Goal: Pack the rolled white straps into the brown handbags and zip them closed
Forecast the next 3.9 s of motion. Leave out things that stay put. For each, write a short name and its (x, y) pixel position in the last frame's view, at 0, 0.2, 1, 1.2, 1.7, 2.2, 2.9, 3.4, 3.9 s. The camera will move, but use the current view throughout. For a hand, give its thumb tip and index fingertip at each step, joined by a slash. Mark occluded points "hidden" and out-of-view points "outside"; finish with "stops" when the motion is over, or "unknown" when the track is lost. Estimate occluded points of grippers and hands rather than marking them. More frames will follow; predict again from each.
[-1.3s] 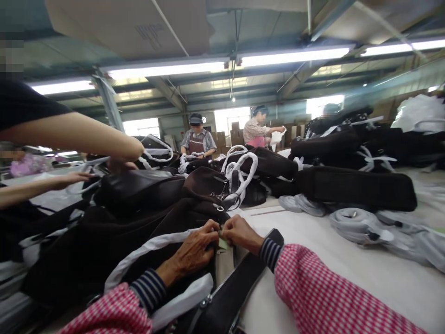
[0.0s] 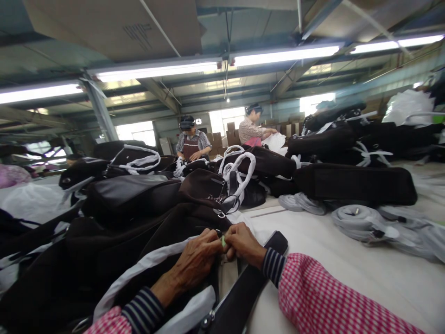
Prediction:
dark brown handbag with white-wrapped handles: (184, 295) (184, 295) (185, 297) (185, 297) (185, 298) (185, 297) (210, 248) hidden hidden
rolled white strap with metal clasp: (357, 223) (357, 223) (357, 223) (357, 223) (357, 223) (357, 223) (357, 223) (357, 223) (349, 219)
left hand: (214, 249)/(220, 258) (214, 249)/(219, 256) (212, 252)/(218, 251) (211, 253)/(219, 251) (214, 253)/(220, 253) (220, 255)/(222, 256) (218, 237)/(223, 232) unknown
right hand: (227, 242)/(224, 249) (228, 245)/(224, 248) (229, 248)/(222, 246) (232, 243)/(225, 239) (232, 255)/(224, 254) (231, 268)/(229, 266) (228, 237)/(228, 232) (279, 219)/(276, 217) (355, 228)/(351, 213)

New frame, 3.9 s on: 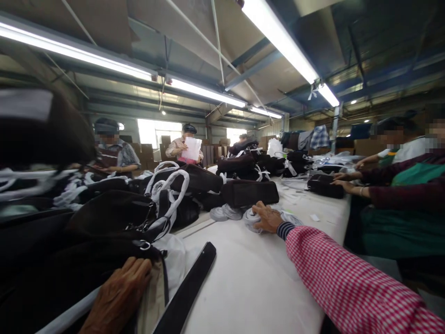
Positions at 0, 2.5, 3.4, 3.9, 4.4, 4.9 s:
rolled white strap with metal clasp: (253, 219) hidden (235, 242) (230, 246) (234, 245) (231, 245)
right hand: (256, 225)/(254, 215) (202, 255)/(216, 255) (197, 251)/(194, 251) (218, 239)/(227, 250) (245, 255)/(254, 264) (242, 257)/(239, 258)

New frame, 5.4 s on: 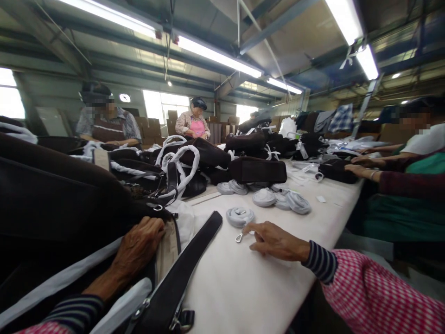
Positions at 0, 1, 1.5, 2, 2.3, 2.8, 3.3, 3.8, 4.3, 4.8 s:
dark brown handbag with white-wrapped handles: (129, 288) (130, 286) (132, 284) (128, 285) (125, 301) (129, 296) (131, 297) (132, 294) (130, 295) (122, 296)
rolled white strap with metal clasp: (240, 216) (240, 216) (240, 217) (238, 216) (237, 217) (212, 226) (212, 226) (212, 226) (209, 225) (210, 230)
left hand: (160, 230)/(160, 235) (160, 230)/(160, 235) (160, 230)/(160, 235) (160, 227)/(161, 233) (155, 224)/(155, 232) (155, 227)/(157, 231) (154, 228)/(157, 232) (155, 229)/(157, 232) (153, 237)/(162, 234) (154, 230)/(153, 225)
right hand: (253, 247)/(245, 238) (267, 236)/(269, 242) (260, 239)/(260, 243) (249, 231)/(244, 232) (231, 220)/(230, 223) (178, 233)/(174, 231) (178, 231)/(175, 230) (177, 233)/(173, 230) (172, 237)/(169, 235) (174, 235)/(167, 230)

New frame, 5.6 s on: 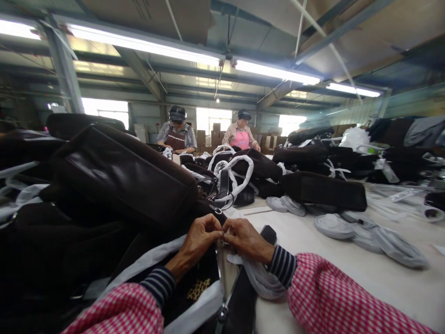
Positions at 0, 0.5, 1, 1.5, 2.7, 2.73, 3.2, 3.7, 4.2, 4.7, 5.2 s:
left hand: (226, 233)/(219, 231) (221, 217)/(220, 222) (230, 237)/(226, 241) (232, 244)/(228, 248) unknown
right hand: (225, 237)/(224, 237) (224, 236)/(223, 240) (230, 234)/(229, 232) (232, 232)/(229, 227) (243, 246)/(232, 244) (243, 245)/(232, 243) (242, 243)/(233, 240) (246, 248)/(234, 248) (237, 247)/(233, 246) (251, 247)/(238, 253) (254, 251)/(238, 256)

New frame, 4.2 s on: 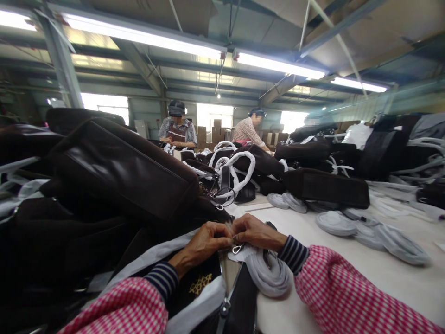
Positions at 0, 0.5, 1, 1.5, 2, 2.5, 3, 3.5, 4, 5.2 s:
rolled white strap with metal clasp: (268, 273) (269, 273) (270, 273) (270, 273) (270, 272) (257, 262) (256, 264) (256, 265) (254, 266) (256, 270)
left hand: (233, 242)/(232, 246) (232, 246)/(234, 250) (231, 246)/(233, 249) (230, 247)/(233, 251) (232, 244)/(232, 247) (232, 230)/(228, 235) (228, 227)/(226, 231) (229, 225)/(225, 230) (229, 224)/(225, 230) (231, 231)/(231, 239)
right hand: (238, 242)/(234, 242) (252, 243)/(240, 248) (255, 246)/(239, 252) (249, 249)/(241, 255) (247, 244)/(238, 248) (232, 232)/(226, 233) (241, 239)/(228, 238) (238, 239)/(228, 237) (229, 230)/(228, 236) (231, 234)/(234, 233)

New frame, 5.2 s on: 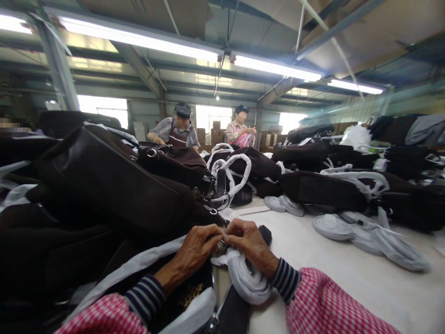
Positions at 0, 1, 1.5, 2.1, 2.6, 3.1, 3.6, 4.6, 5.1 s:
dark brown handbag with white-wrapped handles: (185, 292) (185, 292) (184, 293) (185, 291) (185, 294) (182, 291) (164, 315) (161, 307) (163, 309)
rolled white strap with metal clasp: (250, 278) (250, 279) (251, 281) (251, 281) (251, 282) (255, 281) (259, 280) (269, 268) (269, 268)
left hand: (224, 237)/(225, 245) (222, 239)/(223, 246) (221, 238)/(221, 246) (226, 233)/(222, 242) (227, 234)/(223, 244) (220, 238)/(220, 238) (215, 284)/(217, 297) (142, 258)/(153, 246) (147, 260)/(158, 248)
right hand: (224, 240)/(227, 239) (226, 243)/(228, 241) (225, 243)/(226, 243) (224, 233)/(226, 238) (223, 234)/(227, 239) (247, 278)/(246, 258) (244, 300)/(244, 257) (238, 268)/(244, 284) (237, 277)/(243, 286)

